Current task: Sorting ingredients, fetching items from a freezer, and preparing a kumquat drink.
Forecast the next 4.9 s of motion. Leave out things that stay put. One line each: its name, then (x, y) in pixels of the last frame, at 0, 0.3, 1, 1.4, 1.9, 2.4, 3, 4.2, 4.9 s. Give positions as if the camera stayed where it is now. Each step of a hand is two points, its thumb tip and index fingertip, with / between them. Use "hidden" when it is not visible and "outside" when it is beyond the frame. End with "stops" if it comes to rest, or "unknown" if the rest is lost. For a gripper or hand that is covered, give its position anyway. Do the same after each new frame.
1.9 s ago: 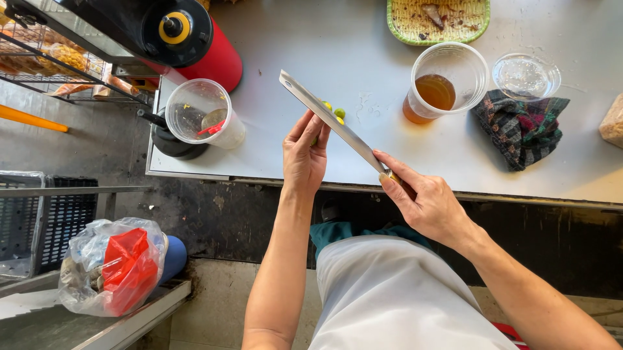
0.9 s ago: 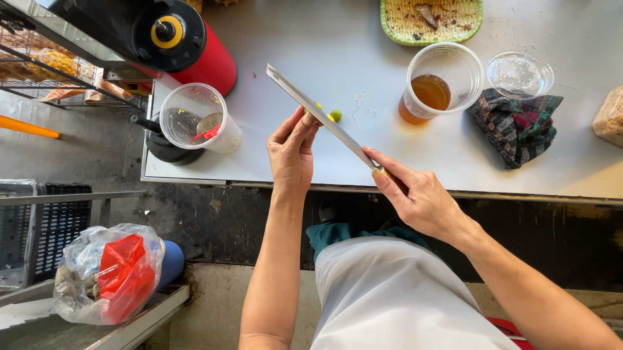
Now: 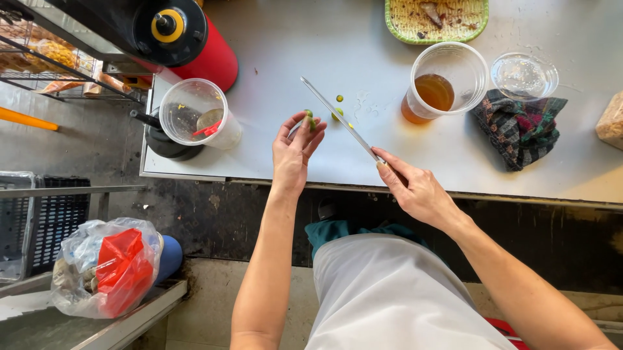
knife with wooden handle: (349, 128) (342, 128) (353, 128) (363, 124) (371, 129) (357, 120) (304, 83) (346, 97) (346, 97)
green kumquat: (310, 119) (321, 110) (330, 98) (342, 103) (330, 128) stops
green kumquat: hidden hidden hidden hidden (340, 96) (330, 100) (308, 104) (365, 57) (386, 25)
left hand: (306, 119)/(305, 114) (314, 116)/(311, 104) (321, 111)/(316, 97) (335, 114)/(328, 99) (333, 107)/(327, 93) (329, 111)/(321, 97) (306, 112)/(298, 99) (373, 54)/(361, 59) (395, 73)/(370, 66)
right hand: (379, 169)/(373, 152) (379, 175)/(371, 152) (390, 179)/(377, 154) (396, 177)/(383, 152) (405, 184)/(392, 159) (390, 175)/(377, 147) (342, 134)/(332, 113) (380, 77)/(390, 39) (384, 37)/(381, 15)

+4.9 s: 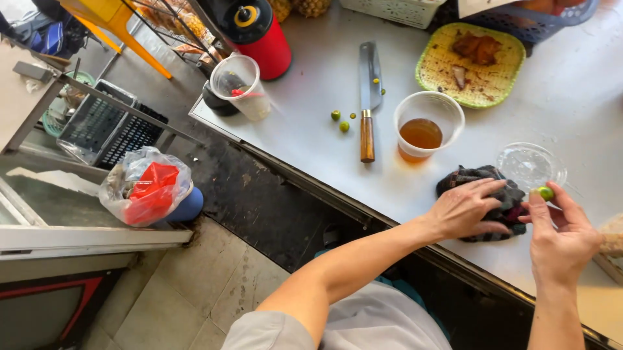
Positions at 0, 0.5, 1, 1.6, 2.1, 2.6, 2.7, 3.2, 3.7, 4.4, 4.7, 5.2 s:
small red strainer: (243, 92) (311, 116) (380, 95) (560, 281) (551, 286) (543, 283) (543, 282) (545, 273) (537, 254) (542, 241) (553, 244) (542, 264)
green kumquat: (335, 115) (335, 115) (335, 115) (335, 115) (335, 115) (335, 115) (335, 115) (335, 115) (335, 115) (335, 115) (440, 196) (578, 277)
green kumquat: (544, 193) outside outside (571, 287) (561, 288) (552, 277) (546, 278) (558, 274) (551, 274) hidden hidden hidden
left hand: (507, 230)/(494, 205) (307, 115)/(311, 111) (341, 58)/(337, 67) (494, 243)/(494, 247) (522, 265)/(485, 271) (513, 264)/(482, 271) (513, 263)/(485, 272) (514, 256)/(487, 268) (504, 242)/(484, 259) (494, 250)/(481, 264) (505, 266)/(494, 274) (511, 261)/(490, 277)
right hand: (533, 199)/(548, 184) outside outside (568, 292)/(582, 286) (556, 287)/(574, 300) (541, 281)/(557, 287) (544, 287)/(555, 284) (551, 272)/(570, 296) (549, 282)/(576, 313) (423, 190)/(429, 184) (437, 193)/(434, 187) (565, 282)/(575, 271)

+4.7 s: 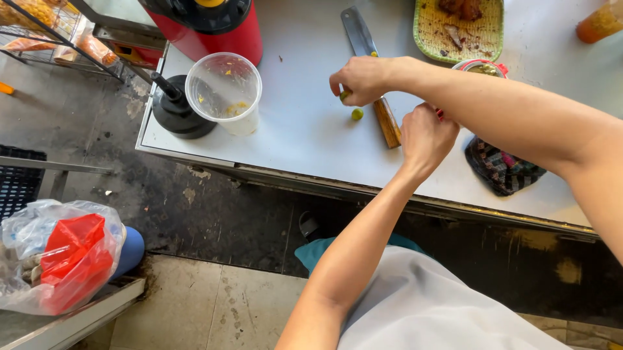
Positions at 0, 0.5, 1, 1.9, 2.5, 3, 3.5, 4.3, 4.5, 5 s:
small red strainer: (482, 70) (479, 95) (480, 86) (476, 84) (475, 83) (479, 79) (462, 79) (466, 86) (466, 78) (473, 73)
green kumquat: (357, 114) (357, 114) (357, 114) (357, 114) (357, 114) (357, 114) (357, 114) (418, 52) (477, 59) (482, 63)
green kumquat: (346, 95) (511, 71) (506, 75) (495, 70) (503, 68) (523, 75) hidden hidden hidden hidden
left hand: (449, 115)/(444, 126) (451, 107)/(444, 132) (456, 101)/(447, 124) (452, 99)/(446, 122) (453, 98)/(447, 121) (451, 95)/(449, 123) (445, 91)/(443, 117) (445, 102)/(444, 125) (445, 95)/(443, 119) (454, 90)/(450, 114)
right hand: (349, 98)/(342, 94) (498, 90)/(496, 75) (484, 83)/(492, 79) (479, 73)/(498, 86) (490, 71)/(494, 84) (504, 81)/(524, 99) (454, 49)/(470, 57) (423, 68)/(413, 53) (484, 72)/(477, 50) (481, 66)/(495, 68)

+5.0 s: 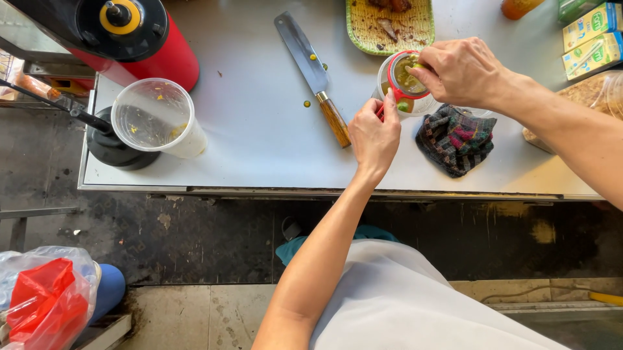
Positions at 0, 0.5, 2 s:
small red strainer: (408, 77) (412, 81) (347, 80)
left hand: (391, 95)/(391, 118) (392, 99)/(391, 122) (321, 108)/(330, 136)
right hand: (418, 67)/(432, 68) (413, 67)/(434, 72) (377, 92)/(367, 61)

